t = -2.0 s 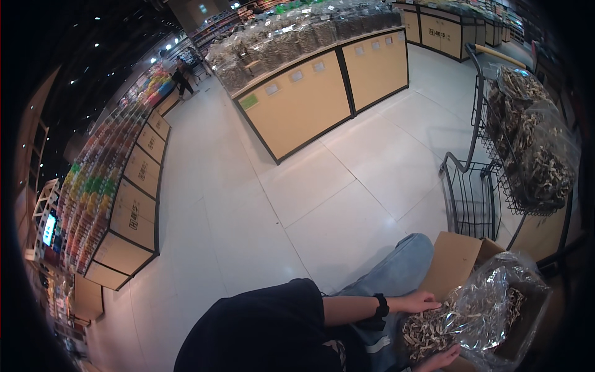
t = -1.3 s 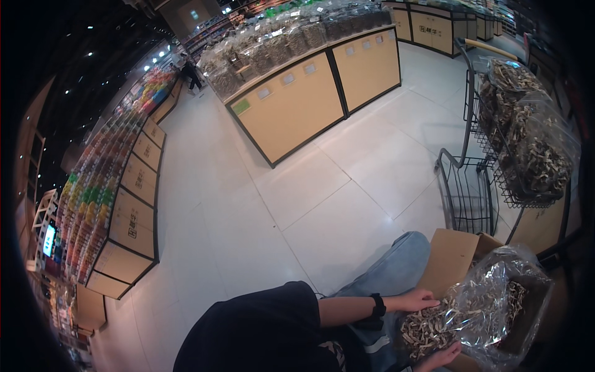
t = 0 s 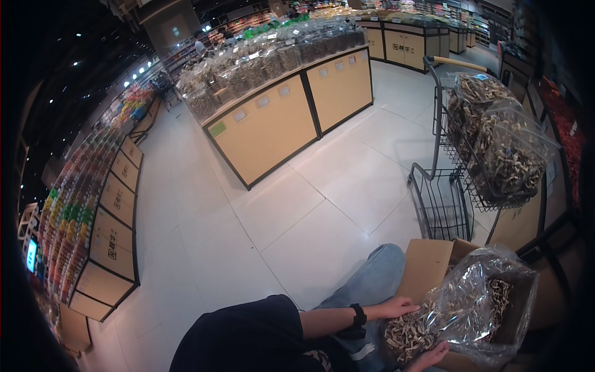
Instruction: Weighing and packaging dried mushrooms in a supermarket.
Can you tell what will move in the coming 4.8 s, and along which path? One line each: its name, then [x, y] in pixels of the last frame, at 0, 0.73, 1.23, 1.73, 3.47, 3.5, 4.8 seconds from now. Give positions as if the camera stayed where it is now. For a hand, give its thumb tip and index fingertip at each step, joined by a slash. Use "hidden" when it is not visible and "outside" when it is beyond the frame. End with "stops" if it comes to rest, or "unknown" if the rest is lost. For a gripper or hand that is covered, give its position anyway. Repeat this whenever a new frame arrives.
clear zip bag of dried mushrooms: [430, 325] [430, 327] [431, 325] [462, 308] [470, 313] stops
left hand: [418, 308]/[411, 311] [418, 308]/[411, 313] [417, 307]/[410, 311] [428, 303]/[429, 304] [446, 297]/[448, 297] [446, 297]/[447, 298] [432, 302]/[440, 292]
right hand: [443, 344]/[440, 342] [443, 344]/[439, 342] [443, 343]/[440, 341] [471, 361]/[478, 353] unknown

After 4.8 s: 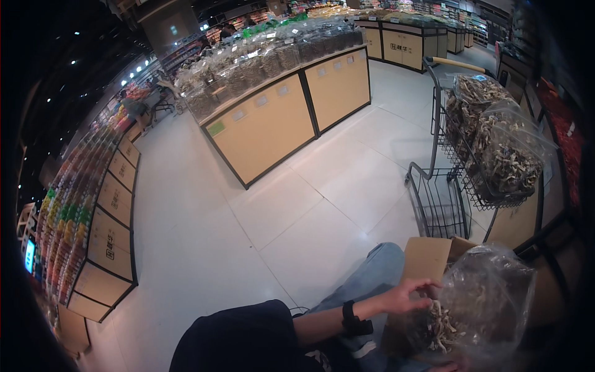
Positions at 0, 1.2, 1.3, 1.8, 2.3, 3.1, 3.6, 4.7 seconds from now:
clear zip bag of dried mushrooms: [465, 312] [420, 263] [417, 262] [403, 286] [416, 285] [411, 288] [432, 295] [452, 296]
handful of dried mushrooms: hidden hidden hidden hidden hidden hidden [474, 311] [500, 311]
left hand: [431, 299]/[439, 289] [399, 239]/[407, 236] [397, 239]/[404, 237] [385, 241]/[389, 242] [397, 244]/[401, 246] [397, 243]/[401, 244] [423, 250]/[426, 249] [463, 262]/[462, 262]
right hand: [458, 363]/[460, 359] [435, 320]/[444, 308] [443, 319]/[454, 306] [447, 297]/[466, 286] [442, 295]/[458, 286] [451, 293]/[450, 293] [477, 307]/[476, 304] [502, 325]/[503, 318]

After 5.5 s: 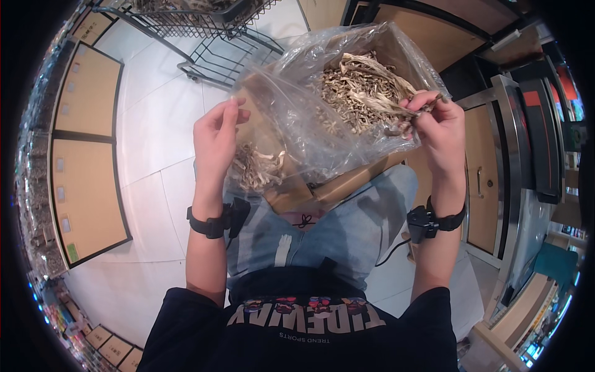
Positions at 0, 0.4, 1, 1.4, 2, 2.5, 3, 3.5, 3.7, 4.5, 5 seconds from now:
clear zip bag of dried mushrooms: [277, 139] [275, 140] [275, 140] [275, 140] [276, 140] [274, 141] [266, 145] [232, 155] [210, 171] [220, 193] [232, 174]
handful of dried mushrooms: [390, 95] [385, 105] [365, 105] [350, 110] [338, 107] [313, 117] [278, 149] hidden hidden hidden hidden
left hand: [235, 101]/[244, 102] [235, 101]/[244, 102] [236, 106]/[245, 104] [239, 104]/[248, 101] [243, 104]/[250, 100] [239, 106]/[247, 101] [222, 111]/[233, 108] [156, 160]/[176, 149] [165, 187]/[184, 168] [161, 196]/[177, 177] [190, 173]/[195, 159]
right hand: [415, 113]/[408, 105] [417, 116]/[413, 107] [392, 102]/[382, 100] [372, 101]/[361, 99] [356, 94]/[348, 96] [307, 103]/[310, 101] [318, 105]/[308, 85] [315, 162]/[310, 157] [294, 155]/[287, 148] [288, 183]/[276, 174] [353, 124]/[360, 98]

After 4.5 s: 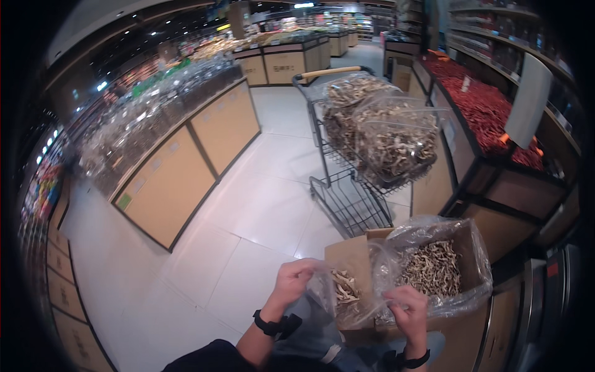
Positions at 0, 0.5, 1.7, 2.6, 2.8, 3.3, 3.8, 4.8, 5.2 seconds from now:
clear zip bag of dried mushrooms: [351, 288] [361, 283] [375, 290] [373, 284] [375, 278] [380, 284] stops
handful of dried mushrooms: hidden hidden hidden [456, 285] [465, 272] [472, 279] [450, 295] [437, 294] [428, 287]
left hand: [315, 265]/[326, 263] [338, 267]/[343, 261] [340, 263]/[341, 265] [361, 262]/[364, 260] [370, 248]/[373, 248] [382, 253]/[383, 255] [378, 251]/[381, 254] [379, 253]/[382, 256] [382, 258]/[386, 260]
right hand: [390, 303]/[389, 295] [420, 293]/[433, 276] [422, 292]/[423, 290] [447, 284]/[456, 277] [458, 271]/[460, 268] [473, 276]/[476, 267] [444, 299]/[454, 290] [428, 301]/[431, 292] [422, 294]/[423, 285]

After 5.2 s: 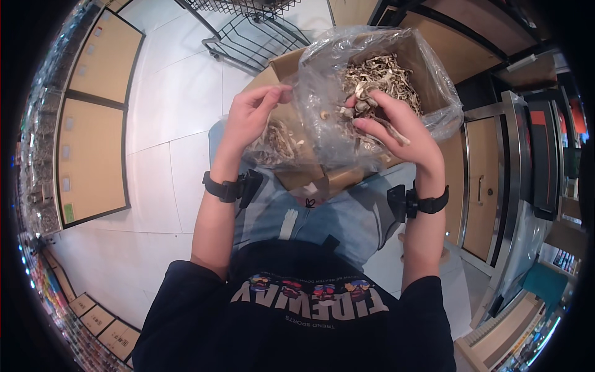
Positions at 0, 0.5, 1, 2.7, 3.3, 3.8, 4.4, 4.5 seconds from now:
clear zip bag of dried mushrooms: [296, 128] [288, 129] [275, 133] [269, 134] [234, 132] [227, 146] [210, 153] [209, 156]
handful of dried mushrooms: [364, 112] [319, 120] hidden hidden hidden hidden hidden hidden
left hand: [279, 89]/[289, 90] [268, 85]/[279, 88] [248, 100]/[260, 99] [208, 139]/[219, 126] [177, 142]/[179, 125] [163, 147]/[169, 134] [157, 150]/[160, 136] [153, 149]/[159, 139]
right hand: [359, 124]/[355, 109] [325, 126]/[312, 101] [309, 113]/[300, 103] [332, 133]/[329, 117] [357, 113]/[371, 102] [353, 109]/[369, 96] [349, 111]/[367, 96] [347, 113]/[366, 97]

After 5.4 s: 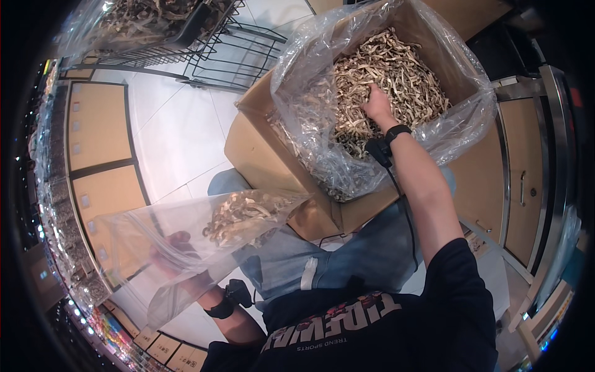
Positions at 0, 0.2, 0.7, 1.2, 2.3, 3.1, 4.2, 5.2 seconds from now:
clear zip bag of dried mushrooms: [205, 240] [205, 241] [209, 236] [214, 220] [290, 234] [289, 240] [255, 269] [284, 237]
handful of dried mushrooms: hidden [368, 90] [387, 94] [398, 100] [384, 258] [337, 246] hidden hidden
left hand: [153, 253]/[158, 239] [152, 254]/[157, 243] [164, 250]/[168, 238] [151, 267]/[158, 241] [225, 222]/[238, 207] [236, 226]/[248, 210] [165, 268]/[176, 246] [211, 228]/[222, 218]
right hand: [360, 106]/[371, 84] [363, 99]/[370, 84] [385, 87]/[388, 82] [398, 93]/[397, 85] [426, 267]/[420, 255] [343, 251]/[335, 227] [408, 143]/[411, 126] [347, 116]/[349, 92]

